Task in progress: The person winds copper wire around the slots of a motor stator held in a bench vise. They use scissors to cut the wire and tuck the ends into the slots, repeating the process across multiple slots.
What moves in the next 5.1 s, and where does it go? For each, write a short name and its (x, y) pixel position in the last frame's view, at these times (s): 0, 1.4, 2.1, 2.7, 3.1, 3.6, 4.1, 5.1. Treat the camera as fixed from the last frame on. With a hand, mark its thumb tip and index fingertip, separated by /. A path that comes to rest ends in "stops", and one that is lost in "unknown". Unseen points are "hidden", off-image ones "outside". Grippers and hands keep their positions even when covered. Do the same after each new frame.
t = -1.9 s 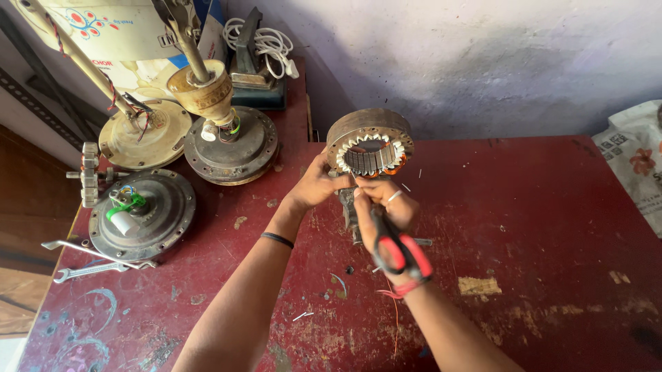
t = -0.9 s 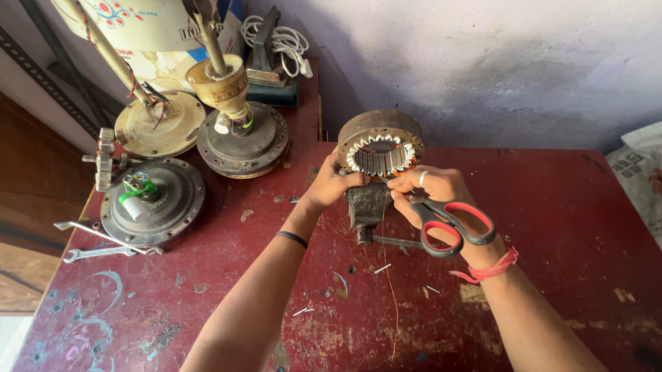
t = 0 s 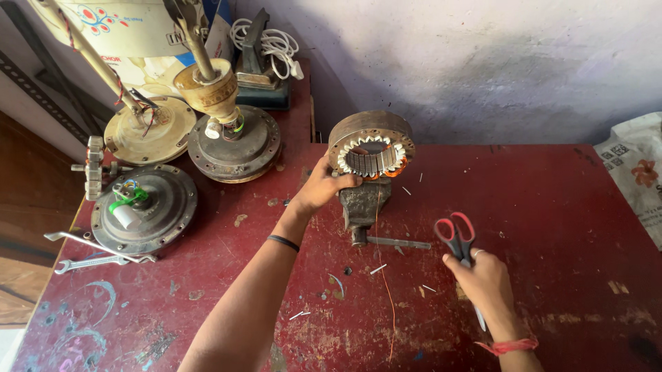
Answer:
red and black scissors: (465, 263) hidden (451, 280) stops
thin copper wire: (383, 271) (383, 271) (383, 271) (386, 291) (383, 291) (382, 248) (371, 274) (377, 253)
right hand: (447, 259)/(459, 275) (378, 182)/(391, 139) (391, 187)/(388, 145) (373, 190)/(382, 184) (372, 183)/(381, 177) (388, 255)/(386, 255) (389, 236)/(401, 224) (377, 266)/(378, 264)

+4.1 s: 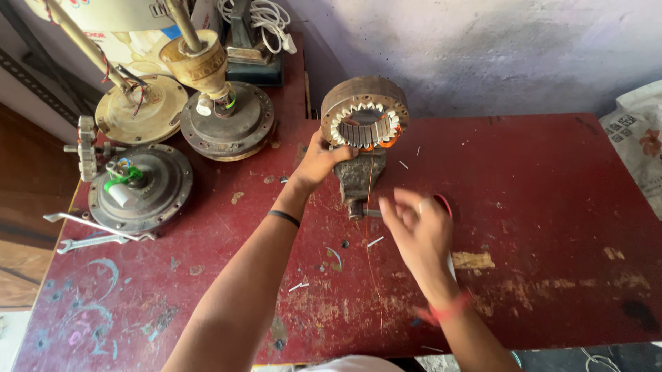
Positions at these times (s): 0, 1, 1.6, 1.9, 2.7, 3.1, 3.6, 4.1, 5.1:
thin copper wire: (368, 243) (374, 223) (369, 246) (364, 240) (399, 168) (380, 132) (362, 147) (358, 136) (369, 148)
left hand: (354, 151)/(355, 127) (354, 153)/(357, 128) (349, 156)/(332, 123) (355, 193)/(356, 175) (365, 184)/(364, 173) (356, 169)/(341, 159) (350, 160)/(343, 152) (295, 94)/(326, 107) (335, 149)/(348, 117)
right hand: (385, 205)/(398, 193) (375, 236)/(376, 235) (366, 261)/(379, 241) (352, 249)/(363, 231) (404, 181)/(399, 177) (388, 151)/(397, 149) (373, 150)/(370, 138) (366, 139)/(364, 128) (369, 155)/(373, 150)

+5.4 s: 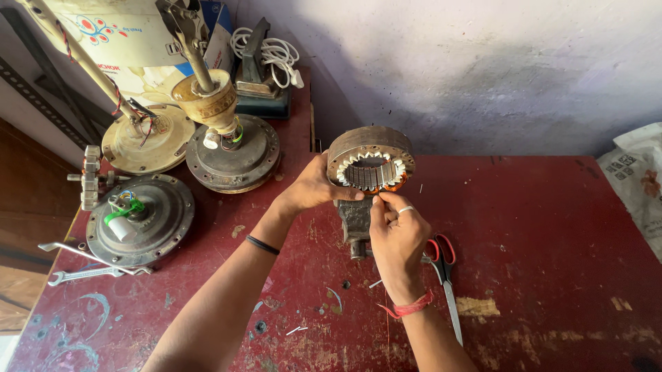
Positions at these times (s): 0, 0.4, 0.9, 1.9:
thin copper wire: (376, 196) (378, 195) (378, 195) (379, 211)
right hand: (376, 200)/(379, 194) (379, 199)/(381, 194) (378, 205)/(381, 196) (379, 230)/(380, 222)

